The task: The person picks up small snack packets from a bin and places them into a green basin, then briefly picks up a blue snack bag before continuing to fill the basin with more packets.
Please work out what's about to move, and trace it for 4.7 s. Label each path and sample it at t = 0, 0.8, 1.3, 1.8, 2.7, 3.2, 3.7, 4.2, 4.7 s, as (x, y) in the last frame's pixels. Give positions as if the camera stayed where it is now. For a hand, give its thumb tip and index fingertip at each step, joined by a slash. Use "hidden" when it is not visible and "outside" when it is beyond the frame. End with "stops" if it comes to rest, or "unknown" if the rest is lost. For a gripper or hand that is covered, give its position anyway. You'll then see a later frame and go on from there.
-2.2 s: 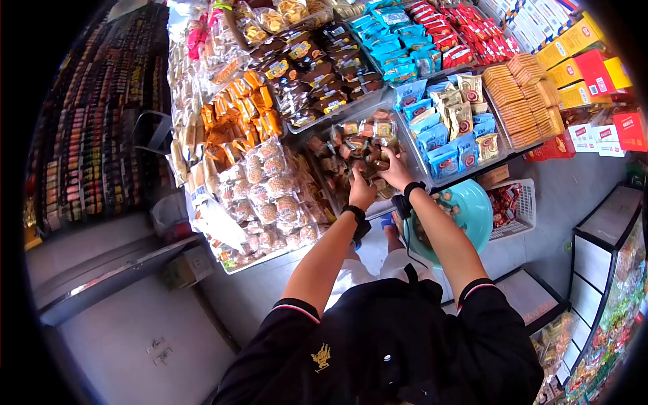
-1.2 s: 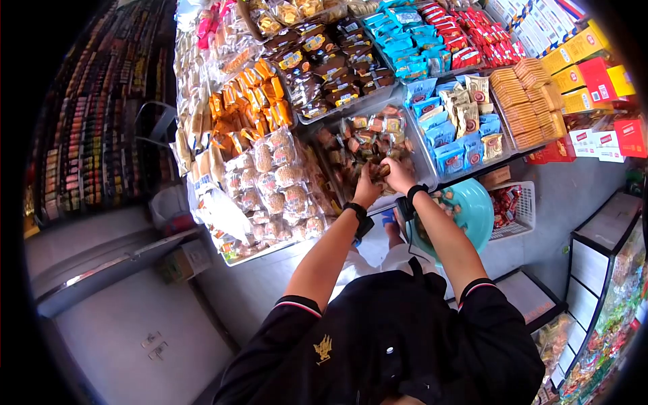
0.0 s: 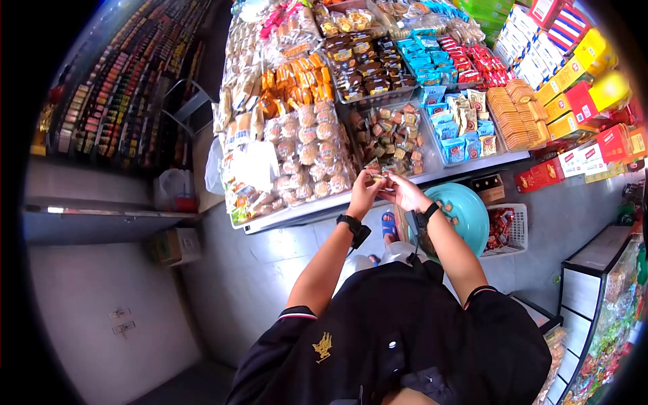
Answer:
handful of small wrapped snack packets: (380, 179) (416, 250) (457, 246) hidden hidden hidden hidden hidden hidden
left hand: (384, 180)/(379, 173) (412, 243)/(411, 244) (459, 240)/(452, 242) (421, 271)/(420, 266) (436, 207)/(431, 205) (401, 170)/(392, 162) (399, 166)/(388, 159) (397, 168)/(392, 162) (399, 168)/(395, 161)
right hand: (392, 172)/(381, 174) (420, 240)/(416, 239) (459, 240)/(455, 235) (469, 234)/(464, 236) (462, 210)/(457, 205) (406, 155)/(407, 148) (394, 159)/(399, 157) stops

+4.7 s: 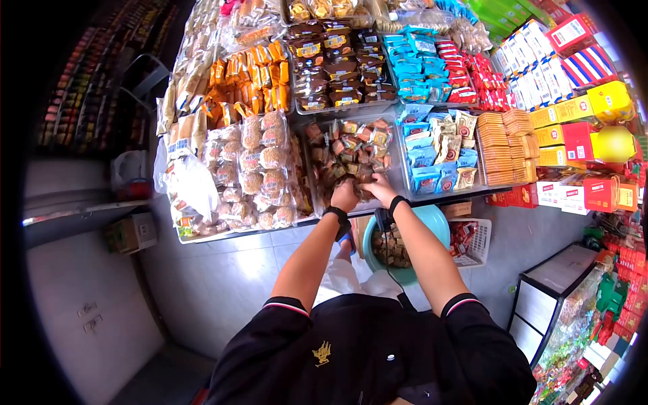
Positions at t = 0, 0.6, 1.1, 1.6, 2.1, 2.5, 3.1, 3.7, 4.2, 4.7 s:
handful of small wrapped snack packets: (358, 186) (375, 200) (417, 256) hidden hidden hidden hidden hidden hidden hidden
handful of small wrapped snack packets: hidden hidden hidden hidden hidden hidden (349, 182) (351, 186) (362, 180) (387, 207)
left hand: (359, 191)/(355, 181) (381, 206)/(377, 195) (415, 258)/(419, 250) (389, 259)/(387, 255) (367, 241)/(368, 238) (345, 198)/(343, 186) (345, 190)/(343, 181) (346, 199)/(345, 182) (359, 188)/(346, 173) (382, 204)/(383, 199)
right hand: (359, 184)/(363, 177) (390, 194)/(384, 186) (426, 252)/(422, 244) (425, 263)/(421, 258) (412, 237)/(409, 234) (373, 184)/(373, 176) (352, 189)/(358, 177) (362, 191)/(358, 180) (373, 184)/(372, 175) (401, 217)/(398, 206)

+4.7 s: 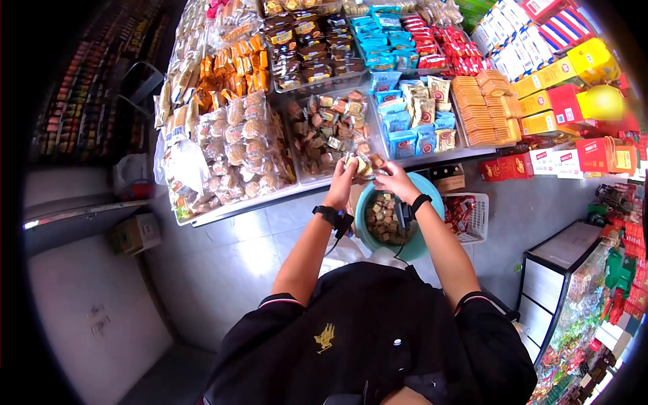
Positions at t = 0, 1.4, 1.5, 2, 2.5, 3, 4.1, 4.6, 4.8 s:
handful of small wrapped snack packets: hidden hidden hidden hidden (340, 159) (342, 156) (355, 143) (353, 139) (349, 136)
left hand: (355, 161)/(357, 158) (366, 210)/(369, 205) (355, 197)/(359, 194) (336, 158)/(324, 153) (343, 174)/(332, 158) (344, 167)/(336, 151) (354, 162)/(346, 135) (344, 159)/(340, 128) (349, 156)/(338, 127)
right hand: (378, 176)/(375, 167) (397, 209)/(393, 201) (389, 192)/(385, 187) (354, 152)/(359, 139) (341, 156)/(345, 156) (343, 156)/(346, 152) (361, 149)/(361, 133) (354, 145)/(356, 129) (351, 143)/(353, 128)

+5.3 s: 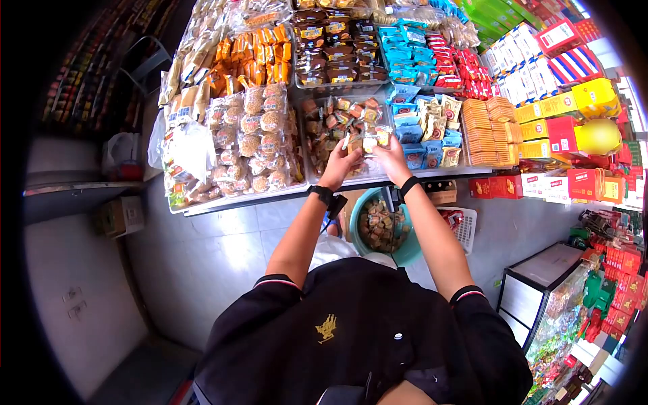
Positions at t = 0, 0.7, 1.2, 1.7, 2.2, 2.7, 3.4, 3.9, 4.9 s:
handful of small wrapped snack packets: (368, 142) (419, 195) (455, 236) (466, 245) (472, 250) (477, 251) (483, 254) (480, 248) (481, 258)
left hand: (360, 150)/(358, 138) (407, 185)/(410, 178) (451, 225)/(454, 219) (462, 235)/(467, 231) (472, 239)/(473, 236) (471, 246)/(468, 240) (478, 263)/(481, 242) (471, 247)/(468, 233) (487, 254)/(487, 240)
right hand: (373, 146)/(376, 130) (433, 205)/(431, 182) (461, 248)/(464, 233) (469, 255)/(472, 242) (475, 260)/(471, 244) (483, 256)/(482, 243) (489, 256)/(487, 245) (486, 256)/(495, 246) (475, 276)/(486, 270)

